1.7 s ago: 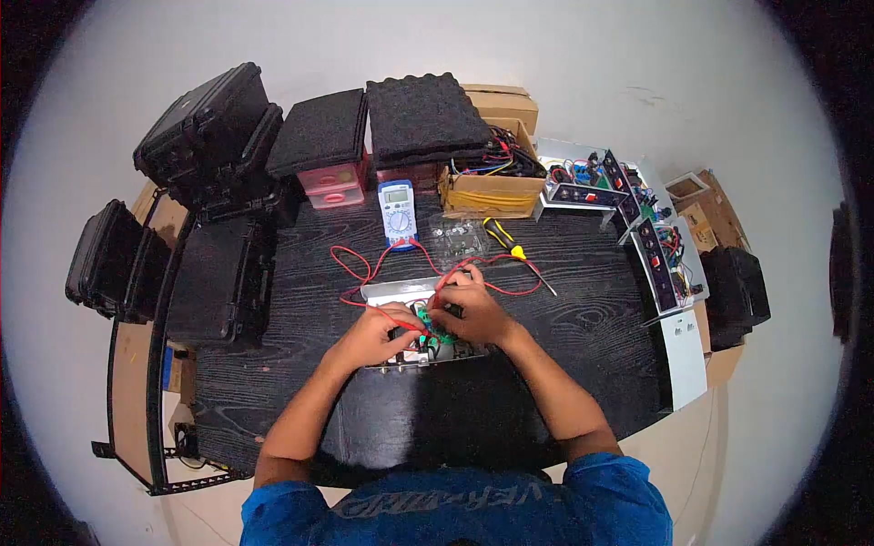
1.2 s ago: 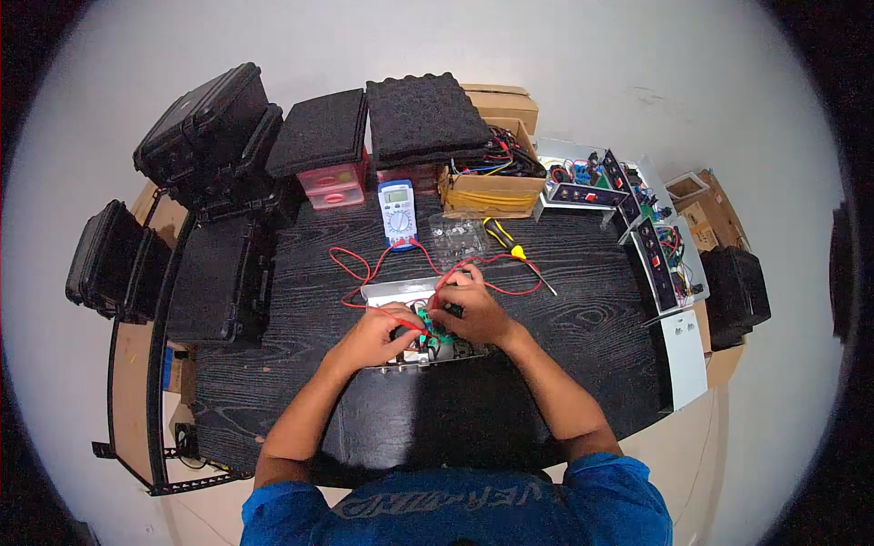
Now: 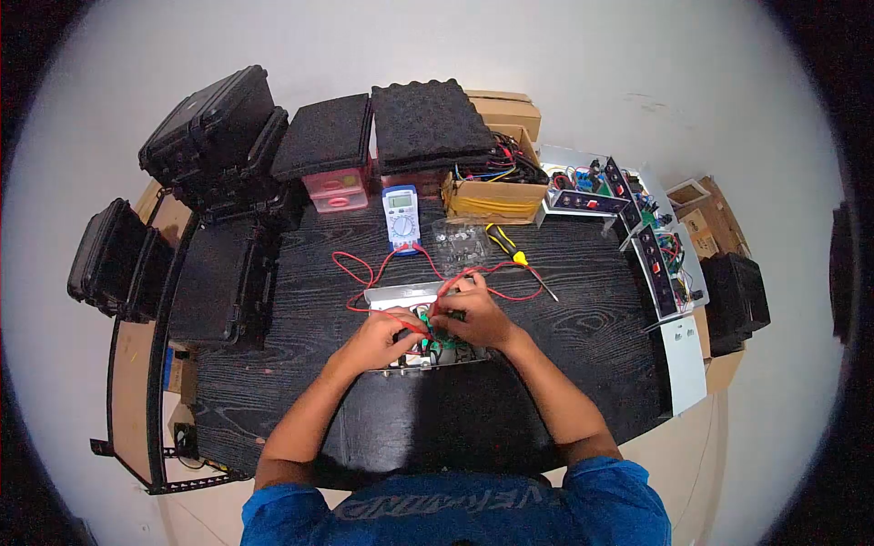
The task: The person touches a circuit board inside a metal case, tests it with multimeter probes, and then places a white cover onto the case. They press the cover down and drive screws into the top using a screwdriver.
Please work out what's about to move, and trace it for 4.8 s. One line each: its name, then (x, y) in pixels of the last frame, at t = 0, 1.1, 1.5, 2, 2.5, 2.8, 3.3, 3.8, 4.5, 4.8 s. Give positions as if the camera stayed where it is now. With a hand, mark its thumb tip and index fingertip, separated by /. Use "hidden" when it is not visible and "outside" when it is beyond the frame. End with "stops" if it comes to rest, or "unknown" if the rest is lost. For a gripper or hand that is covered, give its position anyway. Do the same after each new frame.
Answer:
red multimeter probe: (414, 329) (342, 266) (356, 273) (364, 272) hidden hidden hidden (368, 276) stops
red multimeter probe: (437, 302) (512, 230) (504, 255) (498, 265) stops
white metal cover: (683, 363) (683, 363) (683, 363) (683, 363) (683, 363) (687, 352) (676, 369) (468, 356) (426, 295) (431, 303)
left hand: (419, 339)/(424, 333) (352, 280)/(342, 250) (357, 281)/(360, 272) (358, 292)/(371, 270) (357, 289)/(368, 276) (358, 289)/(366, 277) (366, 295)/(372, 280) (417, 358)/(426, 321) (353, 303)/(354, 286) (374, 325)/(371, 287)
right hand: (435, 325)/(434, 315) (505, 248)/(505, 234) (501, 264)/(506, 260) (506, 264)/(509, 260) (675, 345)/(706, 327) (655, 384)/(697, 343) (655, 412)/(692, 359) (504, 404)/(482, 324) (480, 320)/(489, 274) (492, 308)/(501, 267)

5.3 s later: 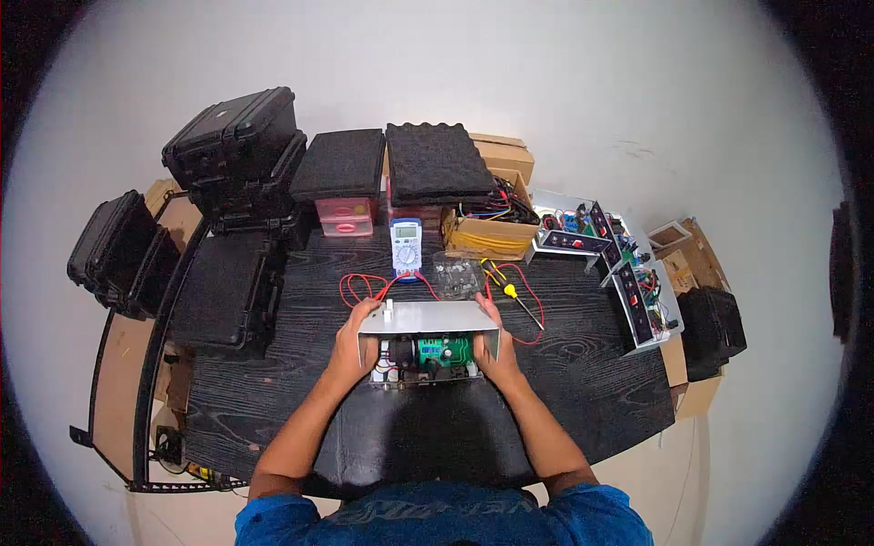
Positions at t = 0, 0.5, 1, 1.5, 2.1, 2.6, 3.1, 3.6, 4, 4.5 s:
white metal cover: (429, 318) (423, 320) (426, 326) (424, 328) (424, 328) (424, 330) (424, 332) (425, 340) stops
left hand: (369, 330)/(374, 302) (369, 332)/(374, 307) (375, 342)/(377, 310) (378, 356)/(378, 303) (372, 386)/(373, 302) (371, 387)/(375, 304) (373, 390)/(376, 305) stops
right hand: (480, 329)/(484, 297) (476, 331)/(475, 303) (470, 337)/(471, 309) (472, 340)/(470, 305) (470, 347)/(469, 305) (489, 372)/(471, 305) (473, 388)/(471, 311) (473, 388)/(470, 321) stops

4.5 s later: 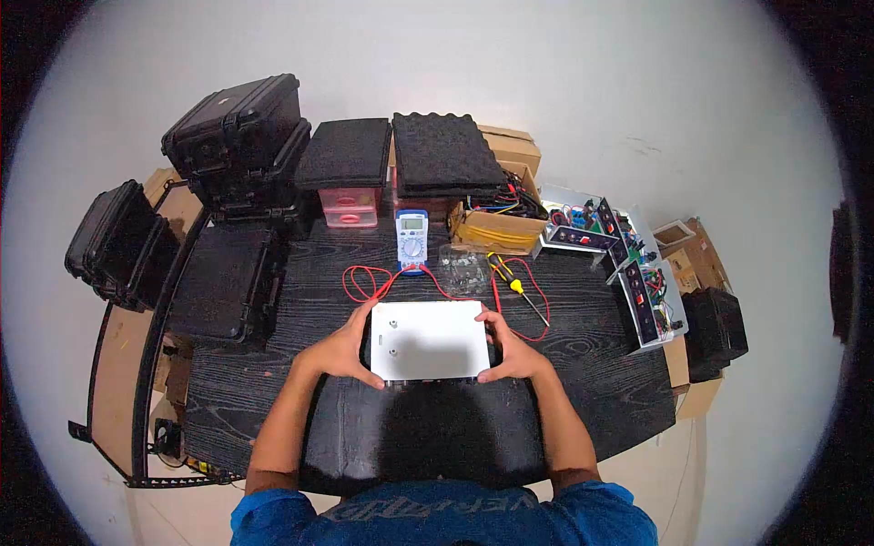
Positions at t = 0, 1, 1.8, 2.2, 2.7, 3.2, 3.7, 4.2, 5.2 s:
metal case with circuit board: (432, 381) (431, 382) (429, 386) (427, 388) (425, 388) (423, 388) (424, 387) (438, 384) (438, 361)
white metal cover: (430, 340) (430, 342) (432, 347) (428, 345) (425, 346) (424, 349) (424, 349) (436, 344) (441, 298)
right hand: (478, 384)/(475, 317) (468, 336)/(482, 301) (484, 314)/(485, 306) (471, 329)/(480, 305) (400, 347)/(409, 323) (384, 335)/(392, 325) (384, 334)/(394, 323) (470, 368)/(459, 300) (453, 374)/(458, 264)

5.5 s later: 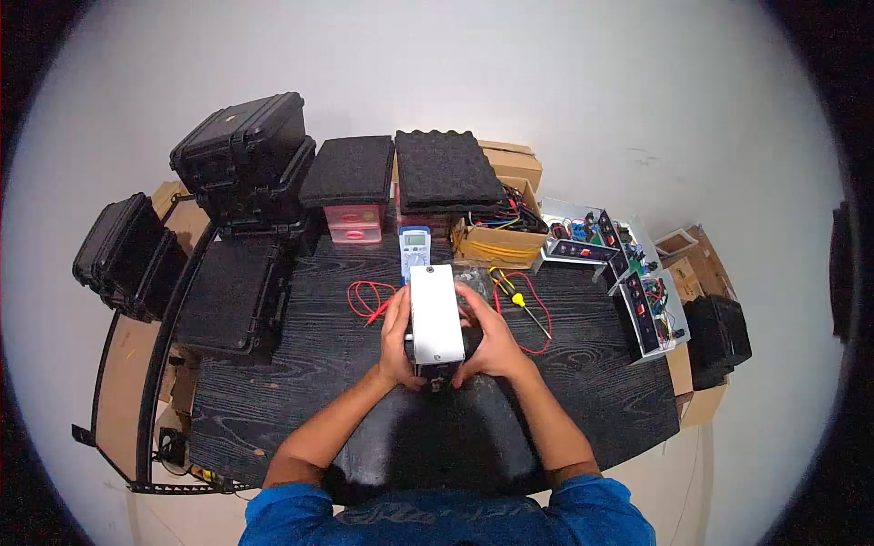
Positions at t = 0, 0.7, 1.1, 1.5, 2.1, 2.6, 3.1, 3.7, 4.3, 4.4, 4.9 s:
left hand: (420, 315)/(425, 287) (439, 372)/(407, 285) (436, 373)/(406, 280) (435, 385)/(469, 315) unknown
right hand: (450, 383)/(454, 282) (465, 320)/(473, 275) (474, 280)/(474, 274) (457, 268)/(460, 271) (462, 268)/(463, 270) (462, 273)/(463, 273) (462, 285)/(455, 279) (460, 288)/(460, 281) (457, 292)/(454, 285) (458, 292)/(455, 285) (460, 291)/(463, 279)

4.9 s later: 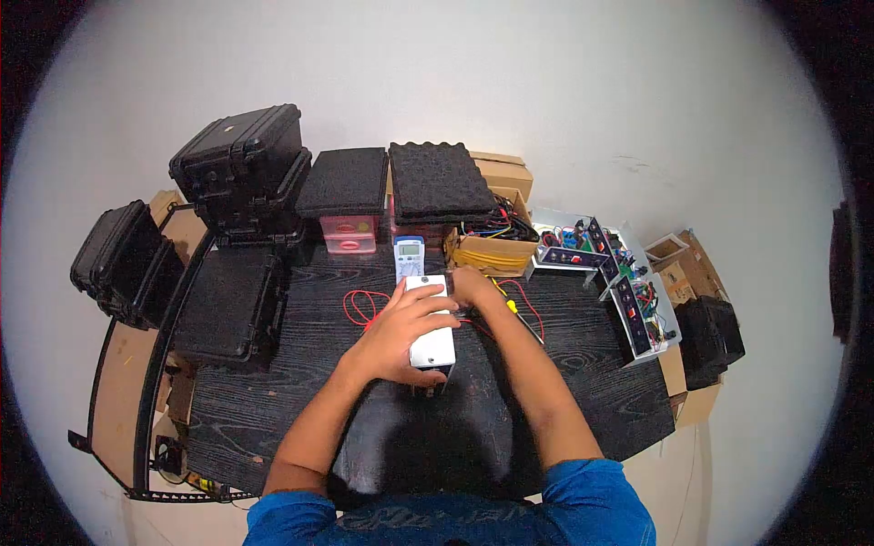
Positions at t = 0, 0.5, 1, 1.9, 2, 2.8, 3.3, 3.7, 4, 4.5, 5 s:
left hand: (432, 377)/(458, 325) (437, 382)/(456, 333) (443, 382)/(457, 339) (432, 374)/(458, 336) (433, 374)/(458, 336) (429, 369)/(429, 277) (428, 371)/(435, 287) (430, 377)/(457, 308) (429, 376)/(459, 315) (431, 369)/(458, 331) (430, 371)/(458, 329)
right hand: (454, 299)/(457, 287) (467, 281)/(464, 274) (446, 361)/(445, 349) (439, 368)/(432, 356) (438, 367)/(432, 356) (438, 369)/(433, 357) (433, 369)/(431, 354) (436, 368)/(436, 353) (435, 365)/(431, 351) (436, 369)/(437, 356) (421, 368)/(435, 351)

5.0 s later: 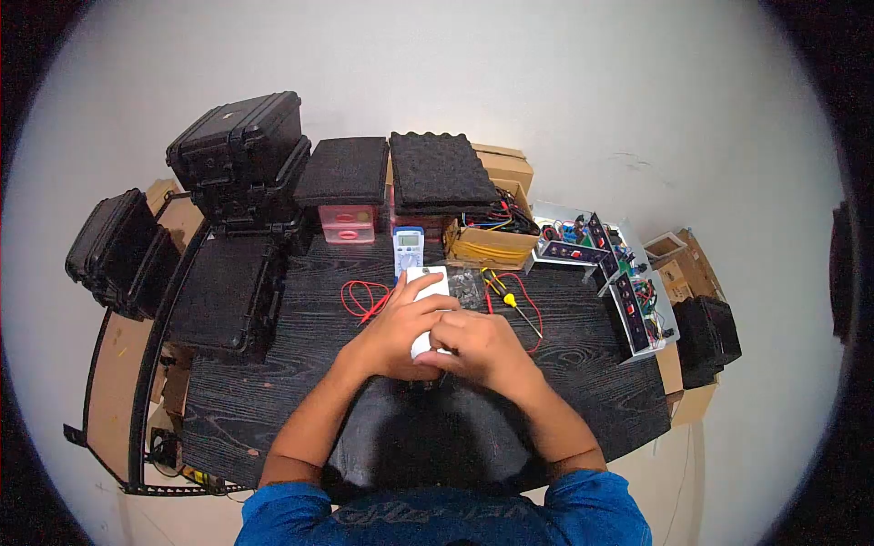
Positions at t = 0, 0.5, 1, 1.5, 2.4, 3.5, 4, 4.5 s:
yellow and black screwdriver: (508, 299) hidden hidden hidden hidden hidden (498, 284) (513, 288)
small black screw: hidden hidden hidden (448, 248) (425, 269) hidden (426, 270) (426, 270)
left hand: (429, 364)/(459, 322) (434, 360)/(435, 346) (433, 354)/(452, 331) (408, 239)/(433, 248) (401, 303)/(413, 287) (438, 350)/(438, 341) (431, 357)/(434, 354) (433, 359)/(437, 349)
right hand: (421, 361)/(435, 343) (467, 279)/(473, 276) (466, 280)/(470, 276) (450, 248)/(450, 247) (429, 273)/(426, 265) (420, 270)/(432, 267) (508, 287)/(513, 284) (518, 298)/(516, 296)

